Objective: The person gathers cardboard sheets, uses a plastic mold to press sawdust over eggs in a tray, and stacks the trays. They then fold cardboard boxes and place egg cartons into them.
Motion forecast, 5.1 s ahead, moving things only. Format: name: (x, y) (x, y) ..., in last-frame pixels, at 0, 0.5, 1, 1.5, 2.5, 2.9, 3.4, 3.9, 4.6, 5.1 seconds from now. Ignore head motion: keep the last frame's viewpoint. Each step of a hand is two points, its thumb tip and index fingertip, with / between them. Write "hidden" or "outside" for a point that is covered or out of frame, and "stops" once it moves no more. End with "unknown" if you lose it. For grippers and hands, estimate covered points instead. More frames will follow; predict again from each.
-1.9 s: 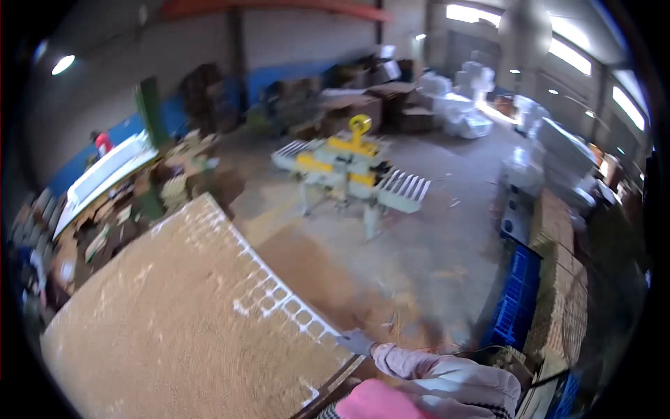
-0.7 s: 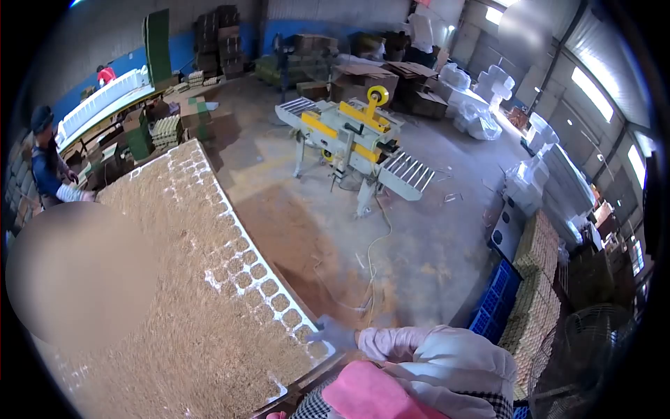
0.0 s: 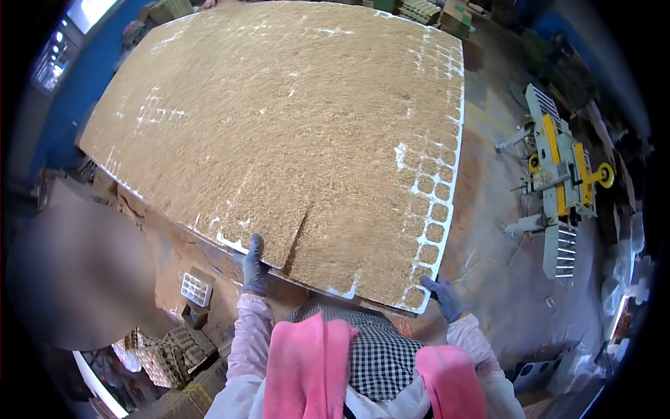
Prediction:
row of sawdust-filled white foam trays: (340, 249) (338, 243) (286, 211) (199, 129) (189, 130) stops
row of sawdust-filled white foam trays: (361, 162) (361, 162) (361, 162) (361, 162) (372, 147) (365, 142) (264, 110) (167, 105) (159, 99) (159, 99)
left hand: (252, 238)/(256, 233) (256, 238)/(259, 234) (206, 224)/(216, 218) (142, 135)/(147, 132) (280, 132)/(291, 136) (293, 126)/(301, 129) (188, 120)/(196, 115) (131, 111)/(136, 116) (89, 158)/(91, 159) (84, 138)/(86, 138)
right hand: (425, 278)/(421, 276) (423, 282)/(425, 267) (398, 288)/(400, 276) (204, 139)/(216, 137) (453, 186)/(455, 187) (460, 191)/(455, 191) (389, 209)/(383, 207) (204, 136)/(207, 132) (118, 111)/(125, 104) (84, 155)/(88, 153)

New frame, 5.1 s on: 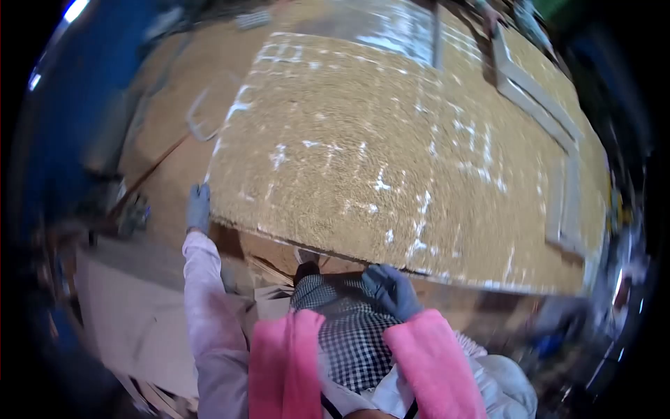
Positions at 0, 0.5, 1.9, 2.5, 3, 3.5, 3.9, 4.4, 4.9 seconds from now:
row of three sawdust-filled white foam trays: (314, 194) (314, 195) (328, 183) (485, 207) (500, 211) (534, 216) (528, 219) stops
row of three sawdust-filled white foam trays: (335, 94) (335, 94) (335, 94) (335, 94) (335, 94) (335, 94) (335, 94) (344, 93) (352, 89)
left hand: (206, 186)/(202, 182) (218, 177)/(220, 174) (200, 184)/(220, 186) (417, 202)/(414, 192) (477, 216)/(467, 209) (549, 225)/(538, 207) (260, 81)/(254, 80) (251, 89)/(246, 85) (250, 83)/(259, 86)
right hand: (384, 275)/(382, 265) (374, 254)/(386, 246) (374, 256)/(368, 244) (524, 276)/(524, 263) (545, 272)/(540, 268) (575, 274)/(577, 263) (403, 148)/(414, 141) (399, 138)/(402, 134) (386, 135)/(396, 125)

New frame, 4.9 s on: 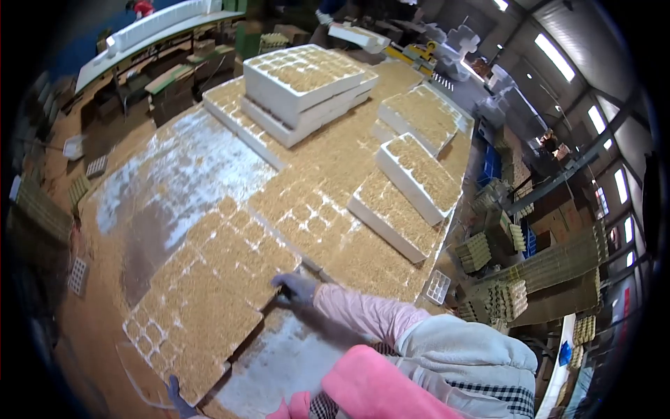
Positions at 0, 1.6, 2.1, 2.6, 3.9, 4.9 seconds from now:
row of three sawdust-filled white foam trays: (215, 293) (444, 116) (433, 118) (503, 185) hidden hidden
bundle of brown cardboard sheets: hidden hidden hidden (385, 413) (385, 413) (394, 403)
left hand: (172, 378)/(172, 366) (417, 135)/(405, 133) (441, 133)/(434, 136) (468, 254)/(459, 250) (432, 367)/(427, 361) (387, 378)/(392, 366)
right hand: (279, 299)/(273, 283) (467, 120)/(462, 122) (460, 128)/(457, 125) (471, 230)/(456, 246) outside outside

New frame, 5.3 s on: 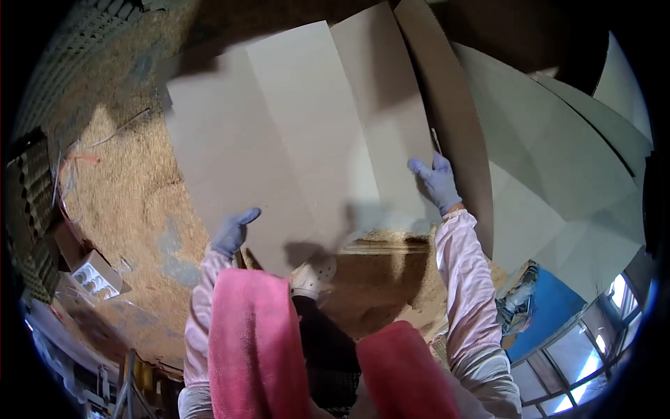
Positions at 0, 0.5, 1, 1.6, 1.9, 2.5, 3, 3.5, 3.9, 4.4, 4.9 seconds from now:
bundle of brown cardboard sheets: (298, 147) (255, 142) (213, 173) (335, 159) (322, 165) (312, 161) (330, 180) (410, 212) (418, 229) (400, 225) (289, 318)
left hand: (253, 212)/(251, 217) (199, 201)/(194, 195) (139, 261)/(142, 267) (242, 216)/(242, 209) (245, 211)/(225, 192) (219, 171)/(221, 154) (170, 243)/(177, 229) (363, 187)/(370, 149) (411, 199)/(420, 161) (360, 209)/(361, 183) (177, 348)/(134, 300)
right hand: (411, 164)/(416, 150) (373, 195)/(388, 184) (457, 205)/(472, 187) (454, 264)/(463, 252) (438, 253)/(445, 246) (415, 265)/(416, 260) (410, 262)/(418, 254) (386, 264)/(390, 253) (392, 279)/(395, 267) (409, 280)/(408, 274) (441, 319)/(437, 312)

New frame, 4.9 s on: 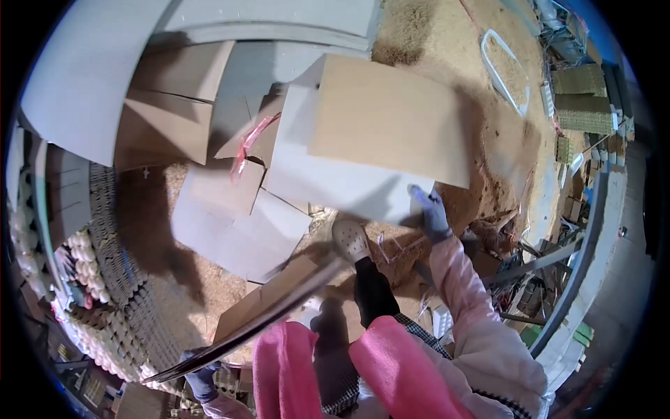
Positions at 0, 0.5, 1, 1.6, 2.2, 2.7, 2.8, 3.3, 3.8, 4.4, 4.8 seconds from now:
bundle of brown cardboard sheets: (256, 319) outside hidden hidden hidden outside outside outside hidden outside outside
left hand: (215, 357)/(202, 352) outside unknown

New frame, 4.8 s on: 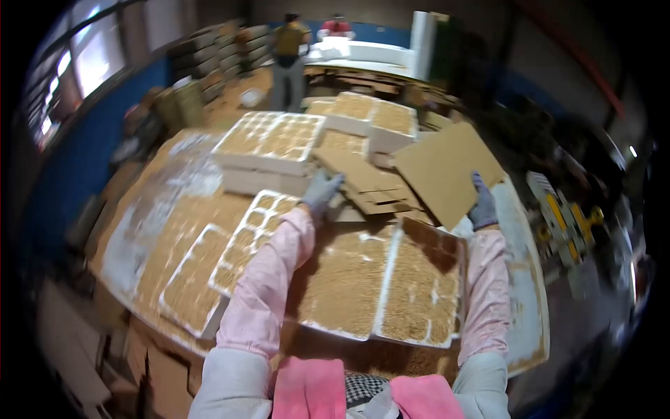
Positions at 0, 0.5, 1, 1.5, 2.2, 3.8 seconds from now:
bundle of brown cardboard sheets: (419, 178) (326, 184) hidden hidden hidden hidden
bunch of loose cardboard pieces: hidden (169, 391) (169, 391) (169, 391) (165, 400) (164, 410)
left hand: (342, 174)/(342, 170) (218, 418)/outside outside outside (208, 416)/(206, 418) outside/(180, 418)
right hand: (477, 174)/(467, 173) (363, 173)/(354, 134) (156, 380)/(153, 368) (171, 388)/(162, 382) (154, 381)/(152, 383) (183, 414)/(181, 415)

